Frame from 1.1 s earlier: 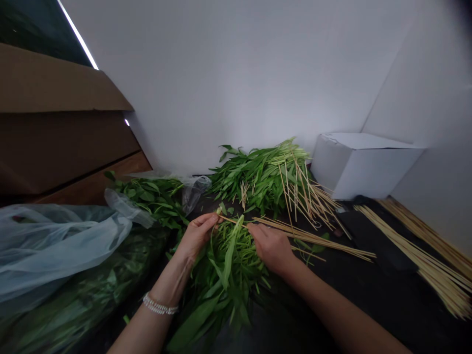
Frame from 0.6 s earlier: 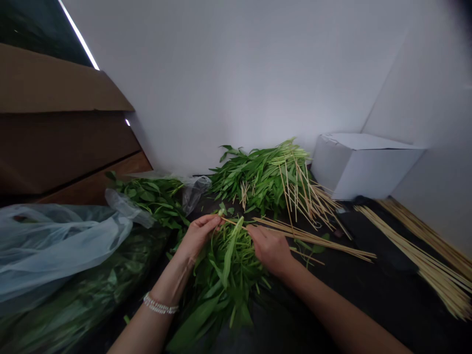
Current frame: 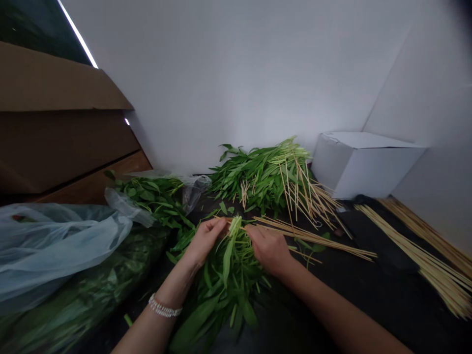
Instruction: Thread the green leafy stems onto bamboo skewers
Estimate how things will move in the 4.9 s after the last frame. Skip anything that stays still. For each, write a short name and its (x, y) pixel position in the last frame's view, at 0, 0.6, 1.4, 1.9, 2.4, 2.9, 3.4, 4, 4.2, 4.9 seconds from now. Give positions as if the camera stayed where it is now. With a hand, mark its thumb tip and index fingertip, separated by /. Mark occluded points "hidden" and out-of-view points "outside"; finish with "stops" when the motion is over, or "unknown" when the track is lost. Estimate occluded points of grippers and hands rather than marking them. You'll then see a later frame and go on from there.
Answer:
bamboo skewer with leafy stems: (242, 227) (261, 213) (260, 211) (258, 213) (256, 214) (258, 212) (254, 214) (245, 222) stops
green leafy stem: hidden hidden hidden hidden (226, 266) (221, 231) (219, 226) stops
left hand: (229, 220)/(235, 224) (247, 252)/(247, 250) (226, 225)/(229, 214) (246, 253)/(252, 247) (247, 246)/(250, 246) (221, 216)/(216, 203) (220, 217)/(220, 214) (214, 213)/(215, 210) stops
right hand: (254, 234)/(246, 229) (270, 220)/(263, 215) (268, 219)/(262, 215) (265, 220)/(261, 217) (264, 220)/(260, 218) (265, 220)/(260, 217) (262, 222)/(257, 220) (256, 230)/(249, 224) stops

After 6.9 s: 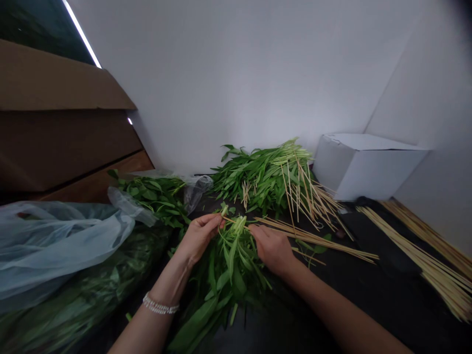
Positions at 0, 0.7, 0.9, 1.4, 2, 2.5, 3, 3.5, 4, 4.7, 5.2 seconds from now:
bamboo skewer with leafy stems: (246, 227) (245, 227) (246, 227) (272, 199) (276, 198) (271, 202) (259, 212) (247, 223) stops
green leafy stem: hidden hidden hidden hidden hidden (236, 243) (221, 224) (219, 231) stops
left hand: (224, 218)/(225, 219) (233, 224)/(235, 222) (237, 229)/(239, 220) (237, 233)/(244, 227) (212, 225)/(223, 205) (242, 238)/(249, 231) (213, 211)/(209, 205) (217, 213)/(215, 207) (219, 213)/(218, 207) stops
right hand: (256, 234)/(248, 229) (253, 234)/(247, 230) (254, 232)/(248, 231) (281, 210)/(274, 206) (284, 209)/(277, 204) (280, 211)/(273, 207) (267, 222)/(260, 217) (256, 231)/(249, 226) stops

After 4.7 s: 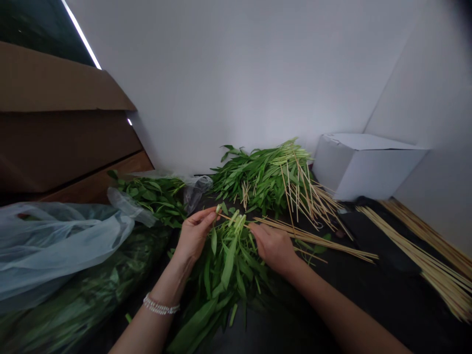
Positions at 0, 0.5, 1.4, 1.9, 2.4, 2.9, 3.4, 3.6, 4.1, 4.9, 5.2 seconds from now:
bamboo skewer with leafy stems: (246, 225) (245, 226) (245, 228) (245, 228) (244, 229) (243, 228) (235, 209) (241, 191) (296, 176) stops
green leafy stem: (214, 234) (216, 234) (222, 236) (224, 237) (224, 238) (227, 238) hidden hidden hidden hidden hidden
left hand: (217, 214)/(216, 209) (218, 213)/(219, 210) (222, 216)/(222, 215) (223, 217)/(224, 217) (224, 217)/(225, 217) (236, 228)/(236, 218) (201, 206)/(199, 207) (215, 216)/(210, 206) (221, 220)/(223, 209) (223, 222)/(226, 215) (226, 220)/(227, 219)
right hand: (255, 232)/(249, 227) (255, 232)/(248, 228) (255, 235)/(246, 231) (254, 235)/(246, 232) (252, 235)/(245, 235) (250, 234)/(244, 233) (267, 218)/(262, 215) (272, 212)/(269, 214) (301, 199)/(300, 187) (279, 212)/(278, 214) (272, 228)/(272, 230)

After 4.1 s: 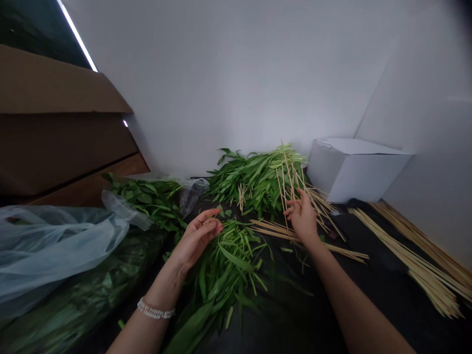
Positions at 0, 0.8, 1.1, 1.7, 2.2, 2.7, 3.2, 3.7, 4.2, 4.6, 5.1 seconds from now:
bamboo skewer: hidden hidden (266, 227) (267, 223) (265, 219) (257, 217) (255, 221) (255, 220) (251, 222) (245, 228) (245, 228)
green leafy stem: hidden hidden hidden hidden hidden hidden (224, 264) (221, 259) (216, 258) stops
left hand: (218, 222)/(220, 211) (220, 224)/(223, 217) (222, 222)/(224, 222) (210, 234)/(222, 227) (210, 224)/(218, 217) (234, 244)/(226, 247) (233, 241)/(228, 243) (228, 231)/(227, 232) (223, 222)/(221, 216) stops
right hand: (295, 202)/(294, 190) (274, 214)/(273, 216) (268, 231)/(268, 233) (274, 232)/(271, 232) (271, 222)/(270, 223) (262, 223)/(258, 219) (260, 225)/(255, 220) (259, 226)/(254, 220) (258, 228)/(251, 222) (251, 235)/(246, 227) (252, 235)/(245, 227)

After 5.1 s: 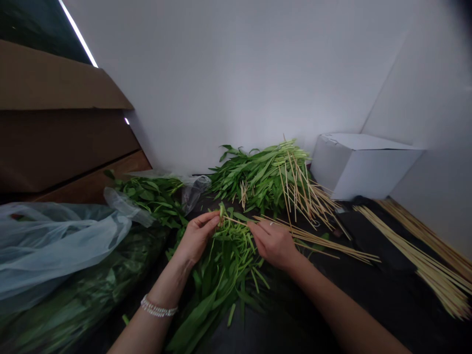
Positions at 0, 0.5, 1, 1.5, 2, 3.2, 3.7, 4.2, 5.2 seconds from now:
bamboo skewer: (247, 225) (247, 227) (243, 230) (254, 221) (269, 207) (247, 225) (247, 225) (246, 226) (242, 230)
green leafy stem: (217, 256) (218, 257) (226, 260) (241, 254) (264, 249) (237, 254) (237, 255) (237, 255) (234, 259)
green leafy stem: hidden hidden hidden hidden hidden (214, 241) (213, 242) (213, 243) (221, 248)
left hand: (222, 219)/(221, 213) (223, 220)/(221, 216) (233, 228)/(232, 225) (230, 223)/(233, 225) (238, 244)/(229, 251) (222, 221)/(221, 216) (222, 221)/(221, 217) (225, 222)/(223, 218) (234, 230)/(234, 230)
right hand: (254, 232)/(247, 224) (254, 233)/(247, 225) (253, 238)/(243, 229) (265, 226)/(254, 220) (278, 216)/(268, 210) (258, 231)/(247, 223) (257, 231)/(248, 224) (258, 233)/(247, 226) (254, 236)/(244, 229)

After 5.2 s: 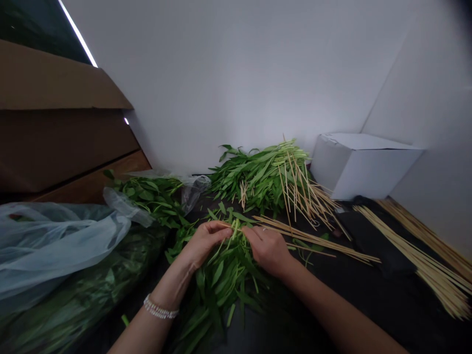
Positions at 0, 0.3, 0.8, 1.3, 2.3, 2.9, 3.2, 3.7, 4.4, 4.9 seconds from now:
bamboo skewer: (242, 230) (254, 221) (266, 211) (257, 219) (246, 226) (246, 227) (243, 228) (258, 218) (259, 217) (249, 223)
green leafy stem: (234, 260) (243, 256) (251, 250) hidden hidden hidden hidden hidden hidden hidden
green leafy stem: (221, 248) (235, 251) hidden hidden hidden hidden hidden hidden hidden hidden
green leafy stem: hidden hidden (223, 251) (218, 243) (219, 242) (221, 245) (225, 249) hidden hidden hidden
left hand: (233, 230)/(233, 230) (233, 230)/(233, 239) (230, 246)/(226, 245) (223, 220)/(221, 222) (223, 220)/(223, 215) (225, 221)/(225, 221) (233, 227)/(234, 228) (211, 212)/(212, 211) (227, 227)/(228, 227) (222, 218)/(222, 214)
right hand: (253, 236)/(243, 229) (264, 226)/(255, 221) (273, 218)/(266, 214) (265, 225)/(257, 220) (257, 233)/(248, 225) (257, 234)/(247, 227) (253, 236)/(244, 228) (268, 223)/(260, 219) (267, 222)/(260, 218) (258, 229)/(251, 224)

